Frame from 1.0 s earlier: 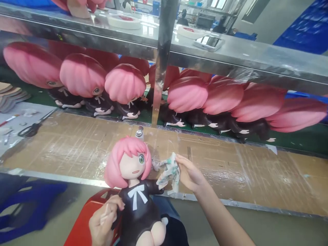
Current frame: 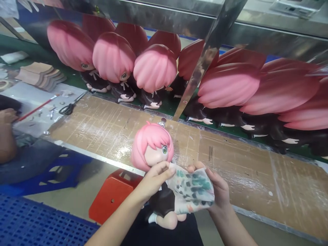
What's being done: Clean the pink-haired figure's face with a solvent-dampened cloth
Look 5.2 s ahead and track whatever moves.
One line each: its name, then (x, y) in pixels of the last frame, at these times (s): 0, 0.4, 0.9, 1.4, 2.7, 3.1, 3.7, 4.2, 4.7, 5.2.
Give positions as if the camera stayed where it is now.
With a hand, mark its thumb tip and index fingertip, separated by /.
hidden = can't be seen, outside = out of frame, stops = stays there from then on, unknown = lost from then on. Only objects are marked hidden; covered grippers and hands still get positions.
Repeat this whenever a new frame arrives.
white cloth with green stains: (191, 189) (180, 172) (174, 168) (186, 167) (155, 163) (165, 181) (177, 177) (181, 187) (178, 186) (186, 185)
left hand: (172, 166)/(173, 170) (170, 153)/(171, 158) (186, 150)/(184, 158) (168, 152)/(161, 158) (126, 133)/(123, 138) (140, 147)/(134, 140) (183, 168)/(182, 166) (179, 166)/(174, 163) (172, 163)/(170, 166) (177, 185)/(187, 172)
right hand: (206, 168)/(201, 176) (195, 166)/(197, 174) (183, 168)/(172, 156) (200, 160)/(186, 157) (192, 182)/(183, 169) (193, 189)/(184, 184) (195, 181)/(179, 165) (185, 174)/(175, 176) (187, 186)/(173, 176) (188, 184)/(178, 168)

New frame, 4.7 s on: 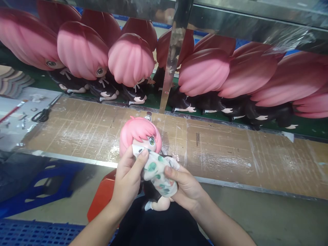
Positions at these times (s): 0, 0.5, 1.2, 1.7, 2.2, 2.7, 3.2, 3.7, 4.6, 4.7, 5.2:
white cloth with green stains: (157, 170) (166, 168) (163, 121) (149, 120) (150, 121) (151, 122) (151, 126) (146, 170) stops
pink-haired figure in black dress: (147, 169) (147, 169) (147, 169) (148, 164) (143, 169) (137, 175) (134, 186) (132, 184) stops
left hand: (150, 150)/(150, 154) (159, 170)/(166, 157) (127, 191)/(120, 178) (135, 194)/(141, 187) unknown
right hand: (164, 168)/(154, 163) (165, 166)/(160, 155) (159, 123)/(161, 122) (149, 127)/(149, 124) (151, 128)/(151, 125) (151, 128)/(151, 124) (152, 131)/(153, 133) (145, 176)/(152, 171) stops

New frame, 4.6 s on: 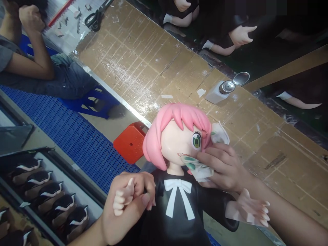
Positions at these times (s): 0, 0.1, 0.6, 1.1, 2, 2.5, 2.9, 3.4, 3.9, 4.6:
white cloth with green stains: (200, 166) (198, 166) (197, 167) (192, 163) (204, 169) (199, 166) (205, 172) (198, 166) (205, 173) (231, 151)
right hand: (196, 179)/(197, 169) (196, 177)/(198, 169) (195, 179)/(199, 171) (196, 179)/(199, 171) (199, 180)/(201, 172) (197, 179)/(202, 173) (200, 180)/(202, 174) (195, 176)/(201, 173) (197, 180)/(201, 175) (215, 158)/(211, 157)

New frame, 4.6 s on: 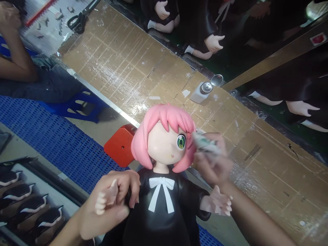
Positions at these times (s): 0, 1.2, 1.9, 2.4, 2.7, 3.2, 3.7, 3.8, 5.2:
white cloth with green stains: (205, 144) (231, 147) (219, 149) (235, 149) (253, 133) (233, 83) (209, 89) (210, 90) hidden
pink-haired figure in black dress: hidden (182, 199) (182, 199) (182, 199) (182, 199) (182, 199) (179, 190) (177, 188) (170, 178)
right hand: (193, 151)/(190, 151) (235, 144)/(225, 163) (229, 140)/(211, 155) (269, 133)/(220, 128) (285, 114)/(231, 95) (224, 85)/(219, 87) (211, 95)/(204, 94) (211, 95)/(205, 94) unknown

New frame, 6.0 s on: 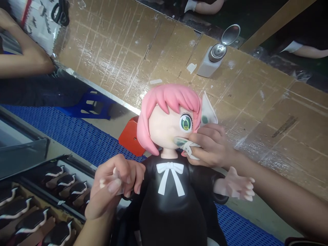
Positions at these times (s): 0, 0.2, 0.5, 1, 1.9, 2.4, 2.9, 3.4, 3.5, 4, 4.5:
white cloth with green stains: (192, 145) (193, 147) (193, 148) (187, 144) (188, 144) (175, 138) (183, 148) (170, 142) (176, 151) (194, 148) (172, 147)
pink-haired figure in black dress: (170, 167) (169, 166) (166, 165) (163, 163) (158, 162) (153, 165) (143, 166) (135, 168) (135, 167) (139, 167) (141, 167)
left hand: (120, 183)/(126, 183) (119, 184)/(123, 185) (120, 183)/(122, 186) (121, 181)/(121, 184) (120, 179)/(119, 180) (121, 177)/(120, 182) stops
right hand: (185, 151)/(190, 150) (185, 152)/(192, 152) (186, 152)/(192, 153) (185, 149)/(189, 151) (187, 148)/(192, 151) (174, 144)/(180, 147) (176, 149)/(183, 152) (169, 150)/(175, 150) (173, 153)/(179, 154) (190, 156)/(194, 152) (173, 153)/(181, 155)

